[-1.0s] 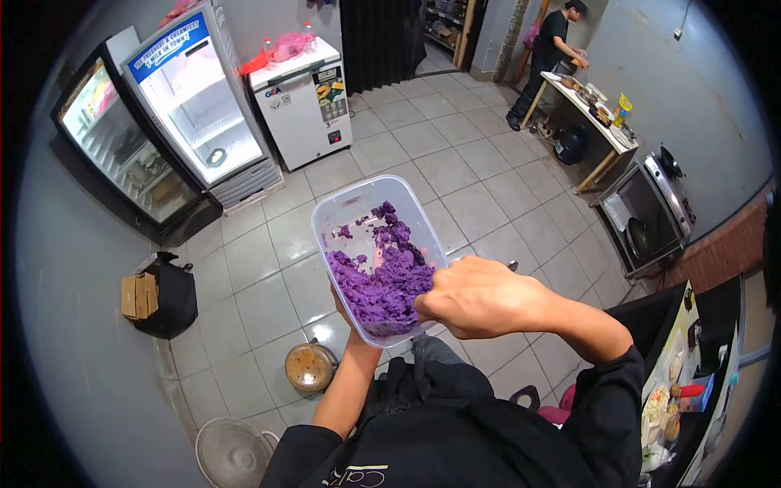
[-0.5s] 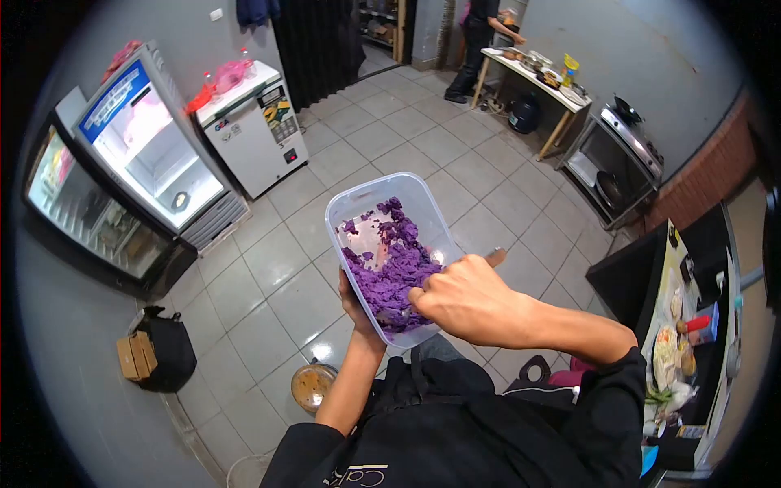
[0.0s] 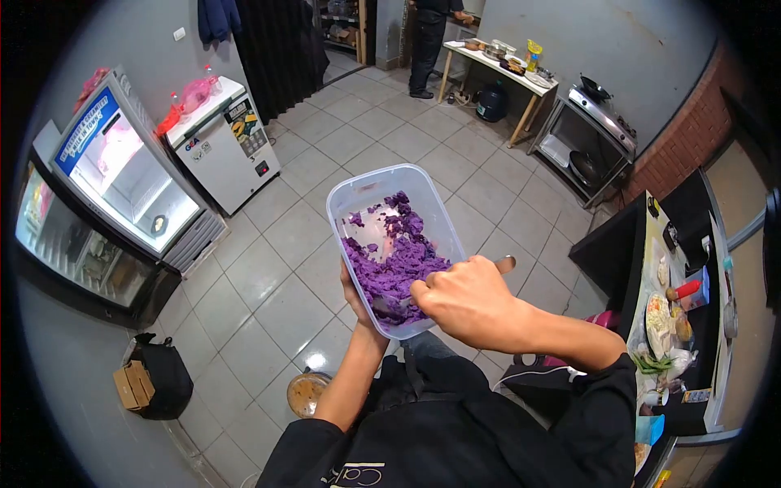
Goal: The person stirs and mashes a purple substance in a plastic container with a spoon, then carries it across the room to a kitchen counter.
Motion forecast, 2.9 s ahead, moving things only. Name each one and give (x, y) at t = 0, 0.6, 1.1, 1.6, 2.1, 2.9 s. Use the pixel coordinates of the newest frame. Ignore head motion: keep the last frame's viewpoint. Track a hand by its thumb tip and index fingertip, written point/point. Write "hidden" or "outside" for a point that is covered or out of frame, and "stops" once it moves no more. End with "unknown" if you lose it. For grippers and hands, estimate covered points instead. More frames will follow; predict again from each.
clear plastic container of purple mash: (395, 250) (375, 255) (372, 259) (372, 277) (361, 279) (348, 270)
metal spoon: (445, 288) (429, 261) (456, 257) (426, 234) (420, 257) (409, 245)
left hand: (338, 265)/(373, 233) (329, 283)/(369, 229) (334, 304)/(361, 242) (336, 313)/(352, 273) (330, 319)/(342, 277) (312, 301)/(333, 255)
right hand: (440, 301)/(438, 294) (435, 270)/(429, 265) (465, 262)/(459, 260) (416, 248)/(424, 245) (420, 258)/(427, 256) (410, 257)/(402, 249)

